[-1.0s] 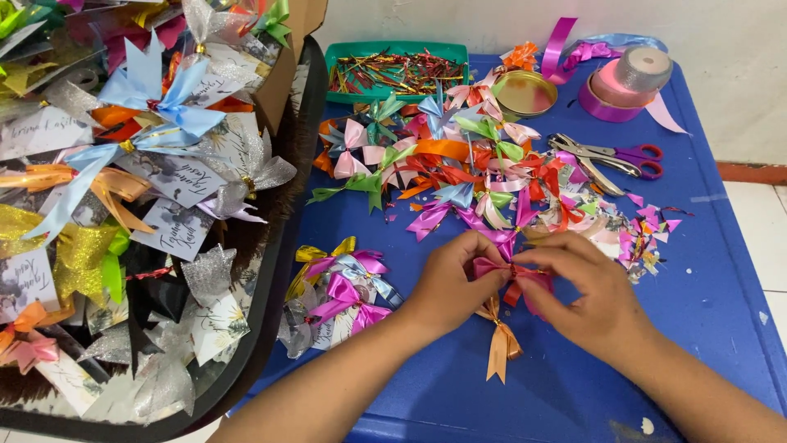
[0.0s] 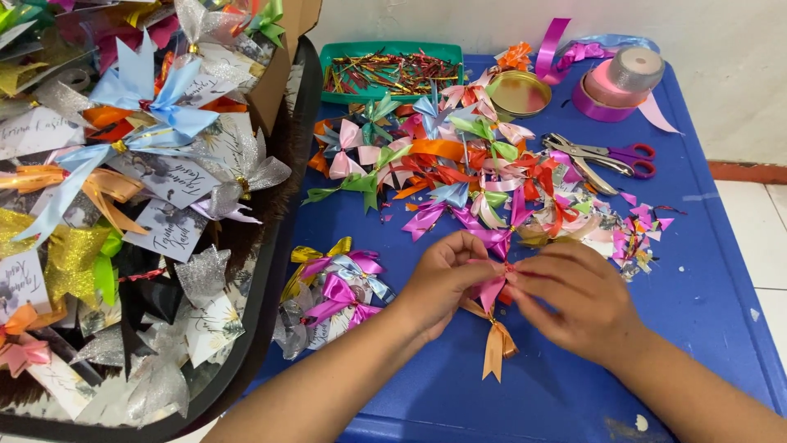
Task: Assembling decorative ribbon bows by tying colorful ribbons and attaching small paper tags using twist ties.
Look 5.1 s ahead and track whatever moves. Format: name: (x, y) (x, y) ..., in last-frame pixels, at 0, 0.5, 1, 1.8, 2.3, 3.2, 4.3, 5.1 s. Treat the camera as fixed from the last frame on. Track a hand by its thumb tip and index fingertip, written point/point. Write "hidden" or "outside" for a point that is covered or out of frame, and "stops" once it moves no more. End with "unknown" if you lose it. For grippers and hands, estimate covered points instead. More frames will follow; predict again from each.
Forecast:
pink satin ribbon bow: (498, 278) (498, 278) (500, 281) (498, 268) (502, 278) (514, 291) (509, 273) (485, 239)
gold ribbon bow: (531, 234) (531, 234) (531, 234) (531, 234) (531, 234) (531, 234) (531, 234) (526, 255)
left hand: (501, 269)/(488, 257) (501, 272)/(488, 255) (502, 269)/(494, 252) (508, 267)/(505, 263) (519, 281)/(519, 273) (521, 288)/(519, 291) (508, 270)/(507, 271) (481, 233)/(480, 233)
right hand: (507, 281)/(512, 282) (512, 274)/(509, 269) (518, 265)/(512, 261) (514, 270)/(512, 260) (523, 269)/(524, 270) (526, 271)/(534, 276) (589, 218)/(581, 230) (566, 260)/(561, 243)

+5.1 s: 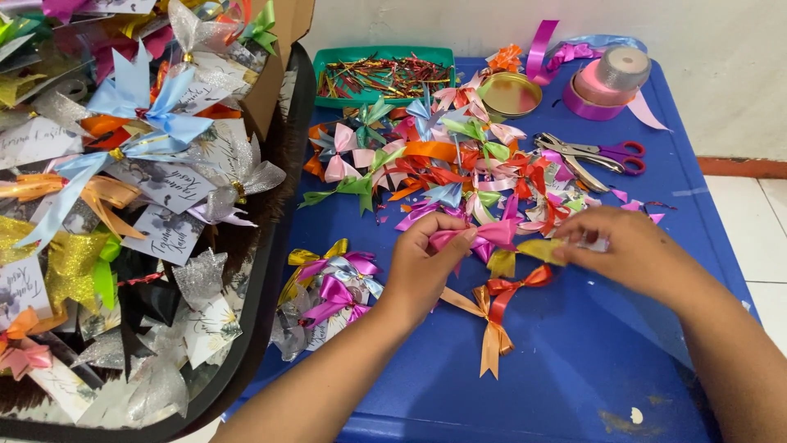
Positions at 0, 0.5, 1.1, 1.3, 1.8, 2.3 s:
small white paper tag: hidden (577, 242) (577, 242) (575, 244) (591, 201) (580, 185)
right hand: (558, 256)/(553, 239) (593, 226)/(596, 217) (576, 253)/(580, 220) (583, 254)/(583, 220) (619, 191)/(620, 175) (591, 211)/(583, 196)

